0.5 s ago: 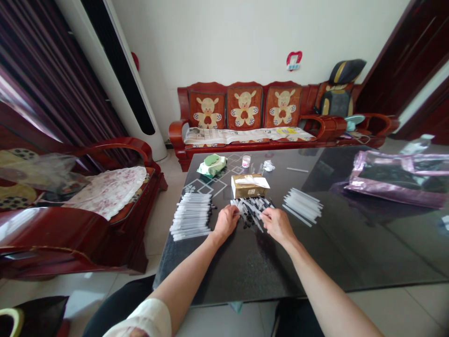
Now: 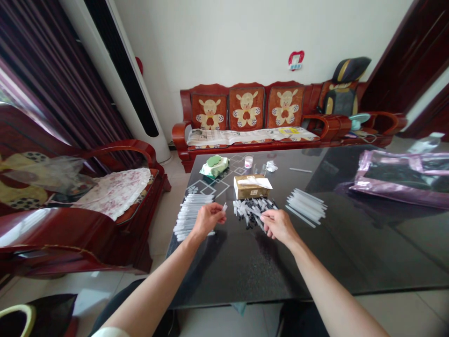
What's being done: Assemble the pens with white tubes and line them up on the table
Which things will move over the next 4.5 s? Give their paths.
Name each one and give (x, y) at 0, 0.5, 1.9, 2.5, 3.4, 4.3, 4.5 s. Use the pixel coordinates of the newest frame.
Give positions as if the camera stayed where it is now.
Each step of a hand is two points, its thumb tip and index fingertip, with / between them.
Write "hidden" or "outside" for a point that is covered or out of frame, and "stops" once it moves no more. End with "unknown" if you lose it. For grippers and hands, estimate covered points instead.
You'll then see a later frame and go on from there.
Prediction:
translucent white pen tube: (253, 211) (237, 220) (238, 222) (235, 223) (229, 226) stops
small white pen tip: (224, 207) (217, 214) (220, 217) (218, 217) hidden hidden hidden
left hand: (227, 213)/(225, 212) (218, 219)/(217, 218) (218, 217)/(219, 219) (217, 213)/(219, 218) (222, 217)/(226, 222) stops
right hand: (261, 217)/(260, 222) (254, 225)/(252, 229) (253, 227)/(251, 231) (249, 227)/(249, 233) (240, 229)/(237, 238) stops

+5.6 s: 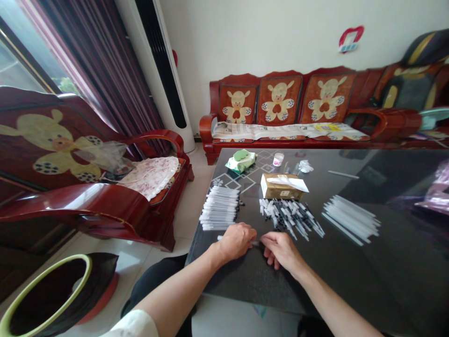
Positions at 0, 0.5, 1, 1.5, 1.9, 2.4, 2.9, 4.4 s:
translucent white pen tube: (240, 241) (214, 218) hidden hidden hidden hidden hidden hidden
translucent white pen tube: (342, 229) (342, 229) (342, 229) (340, 226) (314, 215) (262, 229) (262, 230) (246, 210)
left hand: (250, 245)/(252, 242) (224, 218)/(227, 217) (236, 219)/(240, 217) (260, 239)/(263, 241) (265, 239)/(269, 238) (265, 225)/(265, 231) (265, 226)/(264, 231) (245, 207)/(247, 208)
right hand: (262, 238)/(260, 243) (268, 235)/(265, 239) (310, 222)/(306, 226) (351, 237)/(351, 237) (320, 228)/(321, 233) (301, 227)/(299, 232) (329, 229)/(328, 231) (303, 231)/(301, 229)

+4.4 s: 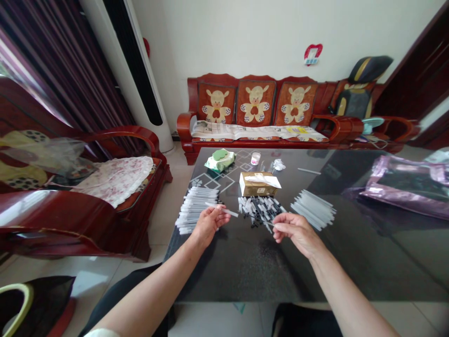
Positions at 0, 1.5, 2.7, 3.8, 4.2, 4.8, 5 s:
translucent white pen tube: (224, 210) (236, 224) (238, 228) (234, 221) stops
small black pen end plug: hidden hidden (256, 223) (248, 230) stops
left hand: (223, 207)/(225, 207) (236, 222)/(236, 222) (239, 226)/(239, 226) (234, 219)/(232, 218) stops
right hand: (275, 225)/(274, 223) (250, 236)/(248, 237) (259, 224)/(257, 225) (249, 233)/(248, 232) (250, 233)/(248, 234) (250, 230)/(249, 231) (250, 228)/(249, 231)

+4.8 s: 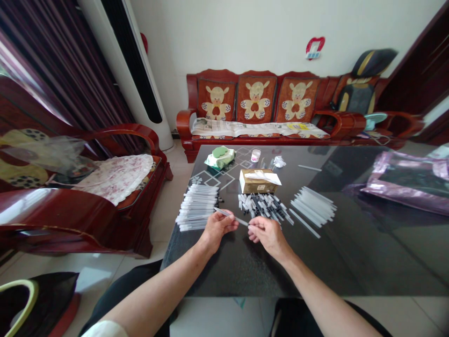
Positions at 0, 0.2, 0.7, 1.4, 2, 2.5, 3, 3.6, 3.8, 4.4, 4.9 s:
translucent white pen tube: (234, 217) (234, 218) (233, 217) (233, 217) (233, 218) (234, 218) (234, 217) (234, 217) (235, 221) (241, 217) (264, 207)
left hand: (235, 216)/(233, 215) (235, 217)/(233, 215) (235, 216)/(232, 215) (235, 216)/(233, 215) (235, 216)/(233, 215) (235, 216)/(233, 214) (235, 216)/(233, 215) (236, 217)/(234, 215) (239, 221)/(237, 219) (242, 224)/(243, 231) (236, 223)/(241, 217)
right hand: (250, 227)/(249, 228) (250, 225)/(249, 228) (251, 220)/(248, 225) (250, 225)/(249, 227) (253, 220)/(249, 227) (251, 223)/(249, 227) (252, 220)/(248, 229) (250, 223)/(248, 231) (247, 228)/(247, 238) (249, 230)/(250, 237) (270, 216)/(270, 223)

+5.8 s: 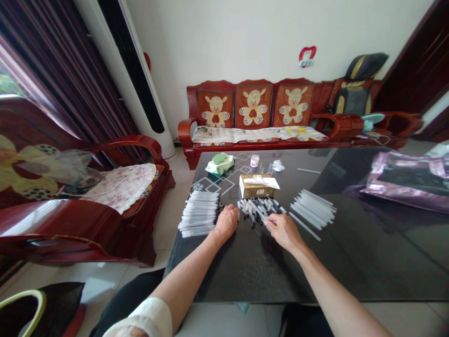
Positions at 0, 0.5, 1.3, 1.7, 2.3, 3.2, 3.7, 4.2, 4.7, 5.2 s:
translucent white pen tube: (259, 213) (256, 212) (235, 222) (236, 223) (234, 226) (232, 226) (234, 226) (232, 221) (231, 233) (199, 201)
small white pen tip: (235, 208) (236, 215) (219, 211) (222, 215) hidden hidden hidden hidden hidden hidden
left hand: (238, 216)/(240, 215) (237, 219)/(239, 213) (220, 210)/(220, 209) (224, 212)/(223, 212) (227, 216)/(229, 215) (225, 216)/(228, 214) (226, 216)/(229, 213) (218, 208)/(220, 208) (229, 234)/(233, 231) (200, 213)/(204, 213)
right hand: (266, 220)/(267, 227) (264, 221)/(265, 229) (250, 232)/(248, 237) (250, 231)/(249, 237) (241, 232)/(242, 238) (241, 230)/(239, 242) (241, 228)/(239, 238) (249, 226)/(245, 232) (248, 227)/(247, 238) (254, 226)/(252, 232)

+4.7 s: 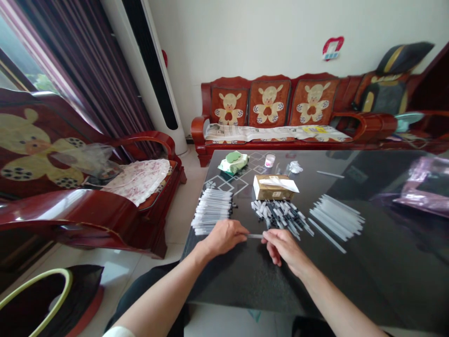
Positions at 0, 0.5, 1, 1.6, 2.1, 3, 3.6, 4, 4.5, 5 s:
translucent white pen tube: (247, 236) (213, 200) hidden hidden hidden hidden hidden hidden hidden hidden
translucent white pen tube: (327, 235) (327, 235) (328, 234) (266, 226) (255, 231) (248, 224) (233, 209) stops
small black pen end plug: hidden hidden hidden hidden hidden (280, 222) (271, 236) stops
left hand: (245, 237)/(250, 234) (214, 212)/(217, 212) (213, 216)/(219, 211) (261, 238)/(262, 234) (258, 229)/(257, 235) (252, 222)/(252, 228) (228, 204)/(230, 206) (234, 207)/(235, 209) stops
right hand: (265, 231)/(263, 242) (271, 230)/(268, 236) (311, 226)/(309, 229) (272, 238)/(272, 240) (282, 224)/(283, 226) (280, 223)/(281, 226) (274, 238)/(276, 243) stops

